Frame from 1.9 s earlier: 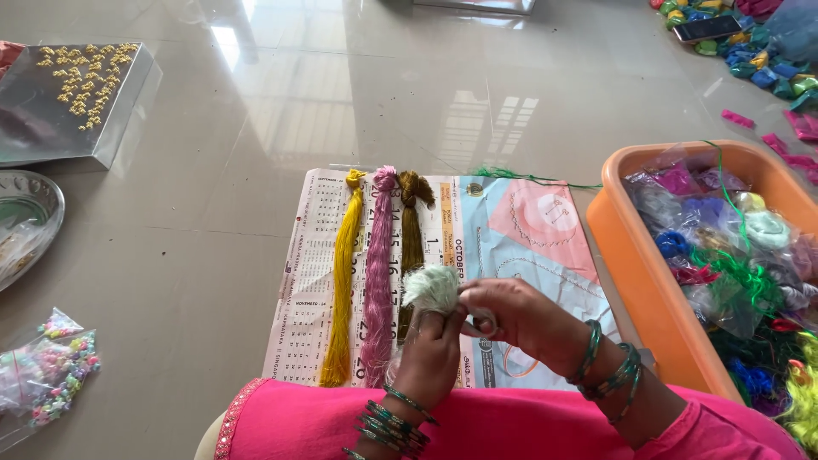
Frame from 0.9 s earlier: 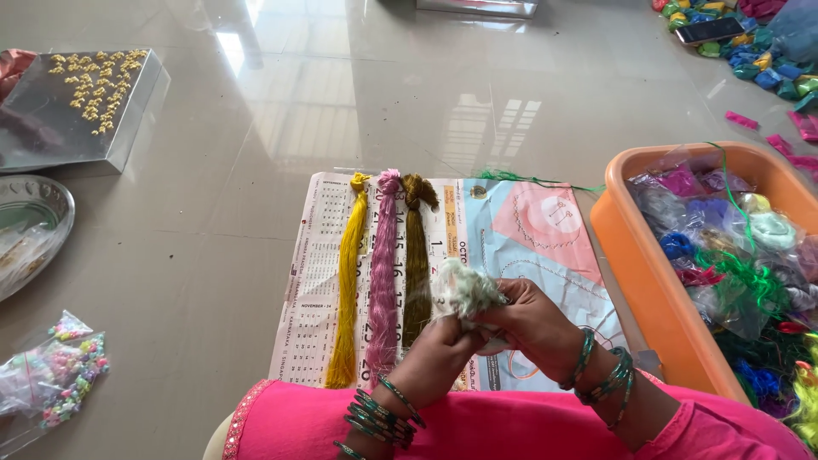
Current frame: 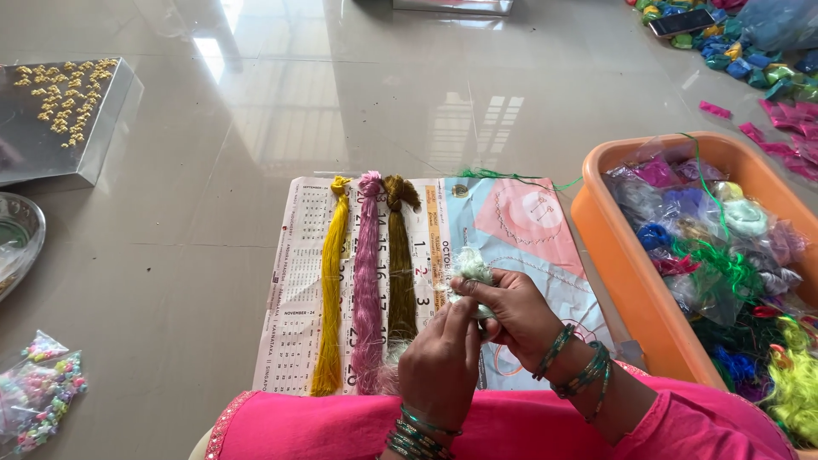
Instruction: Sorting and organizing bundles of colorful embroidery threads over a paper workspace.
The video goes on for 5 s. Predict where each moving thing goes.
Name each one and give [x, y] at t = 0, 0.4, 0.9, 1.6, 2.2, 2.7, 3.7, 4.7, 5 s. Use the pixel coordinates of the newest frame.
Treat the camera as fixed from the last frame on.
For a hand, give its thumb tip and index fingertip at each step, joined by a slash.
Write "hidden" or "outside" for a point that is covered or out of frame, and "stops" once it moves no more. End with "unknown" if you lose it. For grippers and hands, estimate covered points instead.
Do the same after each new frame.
pale mint green thread bundle: [472, 279] [473, 273] [448, 293] [437, 300] [452, 337] [445, 311] [450, 298] [453, 320] [459, 313]
left hand: [477, 320]/[468, 299] [478, 321]/[467, 299] [454, 317]/[444, 305] [446, 312]/[442, 308] [459, 339]/[452, 342] [446, 323]/[449, 314] [444, 302]/[433, 283] [442, 316]/[447, 314] [453, 319]/[453, 307]
right hand: [463, 281]/[467, 292] [462, 279]/[463, 292] [458, 327]/[448, 272] [456, 313]/[449, 271] [441, 360]/[411, 311] [450, 323]/[435, 308] [461, 306]/[447, 308] [473, 319]/[455, 323] [483, 313]/[467, 313]

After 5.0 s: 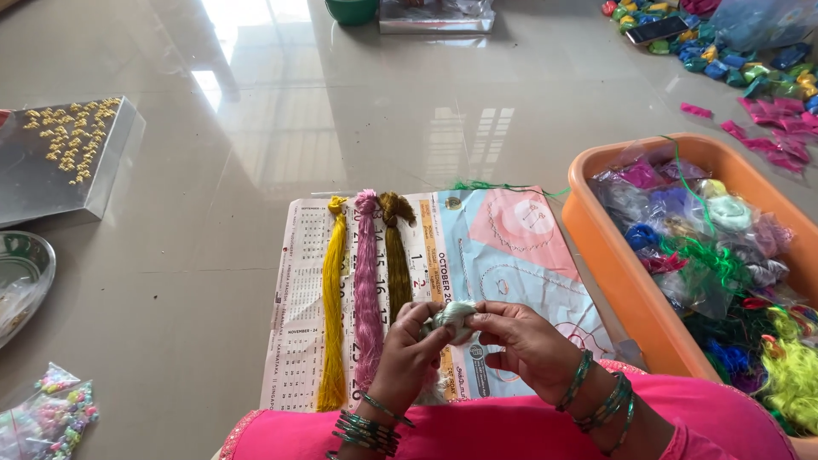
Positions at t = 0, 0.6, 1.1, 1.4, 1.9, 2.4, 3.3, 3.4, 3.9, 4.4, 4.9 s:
pale mint green thread bundle: [454, 319] [457, 327] [455, 327] [455, 326] [454, 326] [441, 329] [432, 313] [429, 311] [439, 334] [450, 310] [450, 324]
left hand: [448, 326]/[448, 314] [449, 334]/[448, 316] [447, 331]/[452, 324] [445, 332]/[452, 318] [450, 344]/[458, 326] [428, 318]/[436, 330] [423, 310]/[433, 311] [421, 312]/[434, 309] [424, 316]/[430, 306] [434, 318]/[437, 304] [433, 324]/[447, 306]
right hand: [476, 318]/[461, 319] [483, 321]/[500, 339] [479, 314]/[462, 318] [475, 316]/[458, 323] [465, 316]/[459, 314] [451, 316]/[445, 308] [454, 321]/[442, 306] [449, 326]/[441, 311] [457, 331]/[457, 309] [483, 297]/[475, 286] [471, 326]/[463, 310]

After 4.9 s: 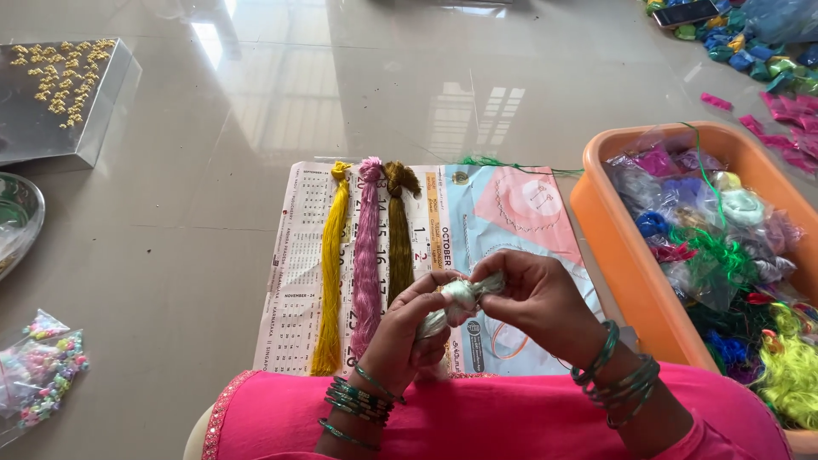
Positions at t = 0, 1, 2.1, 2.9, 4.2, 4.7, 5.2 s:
pale mint green thread bundle: [460, 296] [472, 299] [463, 308] [461, 318] [441, 314] [458, 296] [458, 303]
left hand: [443, 294]/[458, 278] [453, 311]/[465, 295] [448, 305]/[463, 291] [437, 279]/[434, 298] [422, 273]/[423, 297] [430, 290]/[439, 319] [436, 290]/[448, 322]
right hand: [482, 300]/[474, 283] [505, 294]/[500, 286] [481, 284]/[457, 265] [491, 324]/[488, 324] [529, 318]/[514, 313] [496, 294]/[480, 271] [499, 301]/[517, 298]

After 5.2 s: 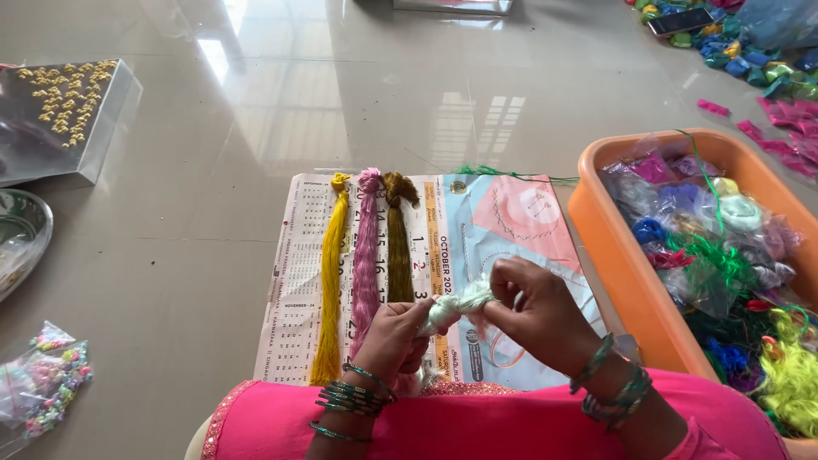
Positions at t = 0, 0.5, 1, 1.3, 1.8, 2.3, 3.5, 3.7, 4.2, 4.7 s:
pale mint green thread bundle: [450, 309] [448, 315] [453, 300] [464, 300] [449, 340] [420, 325] [420, 319] [432, 317] [446, 315] [466, 312]
left hand: [428, 296]/[441, 329] [431, 302]/[446, 333] [428, 303]/[449, 325] [435, 299]/[453, 318] [433, 302]/[441, 319] [433, 296]/[431, 302] [391, 271]/[398, 297] [415, 283]/[418, 311] [427, 287]/[429, 318] [447, 320]/[453, 316]
right hand: [490, 306]/[507, 304] [481, 323]/[467, 289] [486, 306]/[461, 275] [480, 320]/[474, 293] [483, 332]/[478, 346] [440, 332]/[433, 320] [480, 336]/[475, 342] [500, 315]/[499, 321] [464, 329]/[446, 274] [529, 332]/[497, 303]

